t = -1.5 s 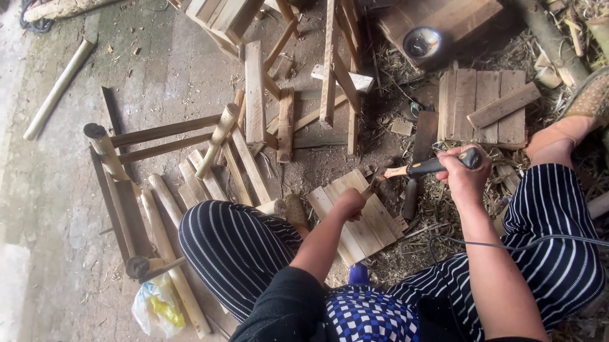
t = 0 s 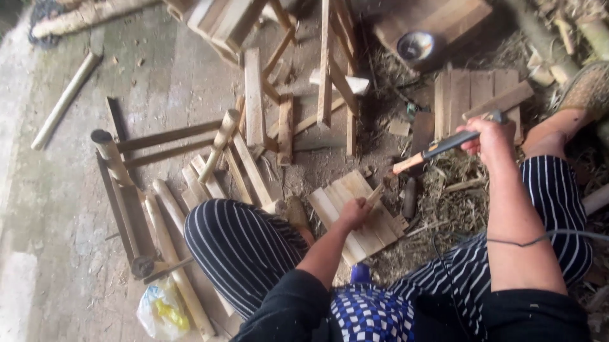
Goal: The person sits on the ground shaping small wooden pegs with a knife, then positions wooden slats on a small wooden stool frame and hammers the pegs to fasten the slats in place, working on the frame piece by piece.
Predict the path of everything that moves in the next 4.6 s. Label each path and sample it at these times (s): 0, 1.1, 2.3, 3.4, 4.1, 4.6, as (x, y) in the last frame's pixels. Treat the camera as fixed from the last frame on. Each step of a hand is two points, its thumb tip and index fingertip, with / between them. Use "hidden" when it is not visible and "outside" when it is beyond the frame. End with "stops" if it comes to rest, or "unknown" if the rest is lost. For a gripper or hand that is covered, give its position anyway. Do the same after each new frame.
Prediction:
claw hammer with black and orange handle: (430, 153) (427, 163) (432, 149) (424, 167) (415, 184) (416, 193)
thin wooden slat with nail holes: (365, 208) (372, 225) (362, 203) stops
left hand: (371, 203)/(368, 212) (375, 208)/(380, 217) (366, 192)/(369, 191) (370, 202)/(375, 207) stops
right hand: (472, 125)/(469, 124) (447, 148)/(449, 144) (455, 149)/(461, 149) (442, 198)/(439, 183) (442, 207)/(439, 192) (446, 234)/(444, 213)

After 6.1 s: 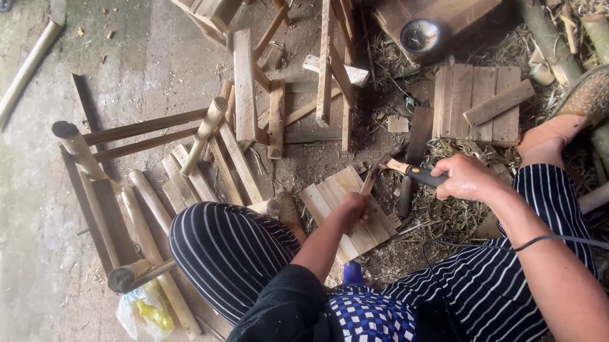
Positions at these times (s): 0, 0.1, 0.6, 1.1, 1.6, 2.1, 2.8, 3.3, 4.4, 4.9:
claw hammer with black and orange handle: (417, 173) (416, 175) (413, 157) (416, 143) (411, 136) (420, 144) (407, 195) (408, 172) (385, 188) (385, 188)
thin wooden slat with nail holes: (360, 199) (361, 199) (365, 204) (363, 202) (363, 199) (369, 202) (363, 204) (374, 192) (390, 201) (385, 199)
left hand: (364, 195)/(367, 204) (365, 196)/(369, 204) (369, 200)/(373, 208) (371, 198)/(369, 210) (369, 197)/(368, 209) (371, 193)/(379, 205) (368, 204)/(368, 206) (380, 189)/(384, 193) (398, 209)/(395, 210) (394, 208)/(390, 201)
right hand: (443, 197)/(432, 180) (446, 201)/(433, 184) (439, 144)/(441, 145) (440, 115)/(450, 123) (437, 98)/(441, 105) (454, 116)/(459, 132) (427, 238)/(434, 223) (420, 214)/(430, 203) (400, 189)/(402, 177) (413, 180)/(414, 179)

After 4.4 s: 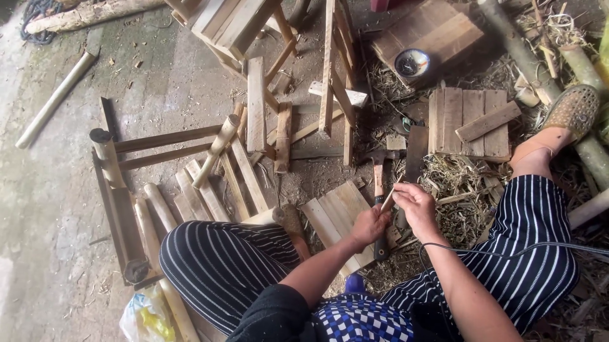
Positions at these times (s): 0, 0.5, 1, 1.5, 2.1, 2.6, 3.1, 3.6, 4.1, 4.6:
left hand: (392, 216)/(389, 219) (388, 216)/(384, 210) (388, 206)/(381, 205) (389, 204)/(385, 212) (387, 203)/(385, 210) (387, 202)/(385, 210) (384, 204)/(381, 210) (385, 205)/(382, 210) stops
right hand: (392, 196)/(394, 185) (405, 190)/(406, 189) (398, 195)/(395, 194) (400, 193)/(399, 193) (399, 197)/(397, 200) (402, 192)/(402, 194) (399, 199)/(396, 203) (403, 192)/(400, 195) (398, 198)/(397, 205) (399, 196)/(399, 200)

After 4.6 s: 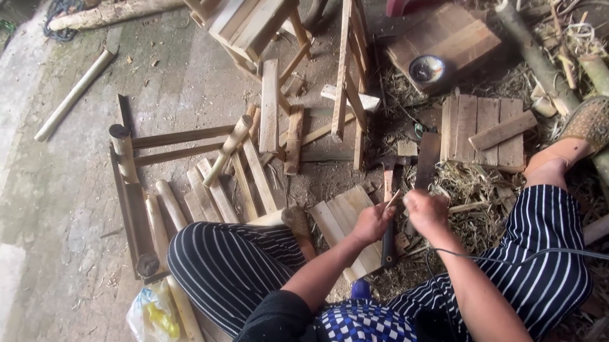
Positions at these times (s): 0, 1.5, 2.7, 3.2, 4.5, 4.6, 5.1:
thin wooden slat with nail holes: (383, 211) (377, 211) (360, 231) (351, 231) (347, 223) (350, 219) (349, 218)
left hand: (393, 207)/(392, 217) (387, 206)/(383, 218) (371, 235)/(371, 233) (364, 210)/(368, 218) (354, 200)/(360, 208) (354, 198)/(360, 208) (353, 195)/(359, 202)
right hand: (409, 199)/(409, 203) (404, 199)/(402, 200) (409, 214)/(406, 211) (398, 208)/(399, 209) (425, 131)/(427, 131) (435, 122)/(433, 118) (446, 84)/(446, 75)

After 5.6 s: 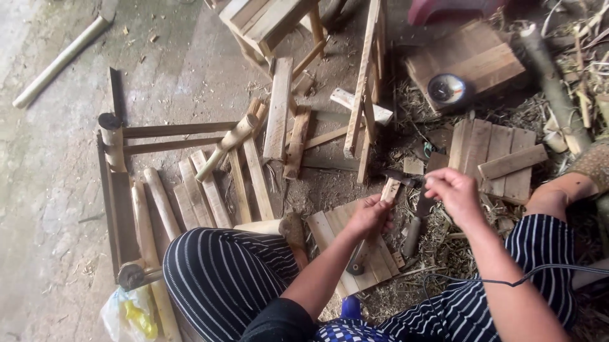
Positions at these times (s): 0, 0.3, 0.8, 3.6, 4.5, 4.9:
thin wooden slat with nail holes: (374, 224) (384, 230) (383, 230) (326, 259) (366, 270) (362, 270)
left hand: (390, 198)/(392, 204) (406, 213)/(406, 224) (402, 216)/(407, 210) (301, 214)/(314, 200) (379, 243)/(383, 248) (375, 242)/(381, 242)
right hand: (430, 178)/(427, 174) (424, 199)/(417, 208) (411, 211)/(407, 221) (379, 221)/(380, 220) (387, 241)/(386, 221) (387, 247)/(386, 223)

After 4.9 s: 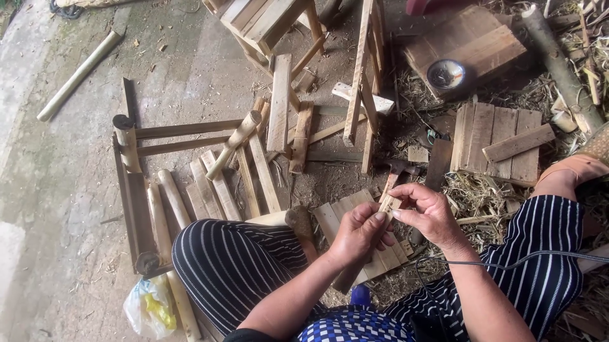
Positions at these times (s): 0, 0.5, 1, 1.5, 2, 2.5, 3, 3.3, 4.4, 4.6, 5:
claw hammer with black and orange handle: (383, 202) (383, 202) (383, 202) (383, 202) (383, 202) (383, 202) (383, 202) (383, 202) (383, 202) (388, 199) (411, 194)
thin wooden slat with nail holes: (368, 241) (369, 247) (360, 250) (363, 249) (366, 246) (363, 246) (363, 245) (360, 247) (350, 234) (348, 231) (355, 225)
left hand: (381, 214)/(387, 215) (383, 215)/(388, 210) (369, 209)/(382, 204) (369, 210)/(383, 215) (376, 211)/(378, 216) (376, 210)/(376, 216) (380, 210)/(379, 212) (379, 210)/(379, 208) (355, 213)/(353, 205) (352, 214)/(352, 209) (359, 219)/(360, 214)
right hand: (392, 217)/(391, 195) (394, 209)/(392, 195) (406, 204)/(402, 188) (393, 212)/(389, 203) (388, 215)/(385, 207) (388, 215)/(386, 211) (393, 199)/(389, 196) (387, 198)/(386, 194) (363, 240)/(364, 233) (373, 231)/(388, 206) (409, 221)/(411, 215)

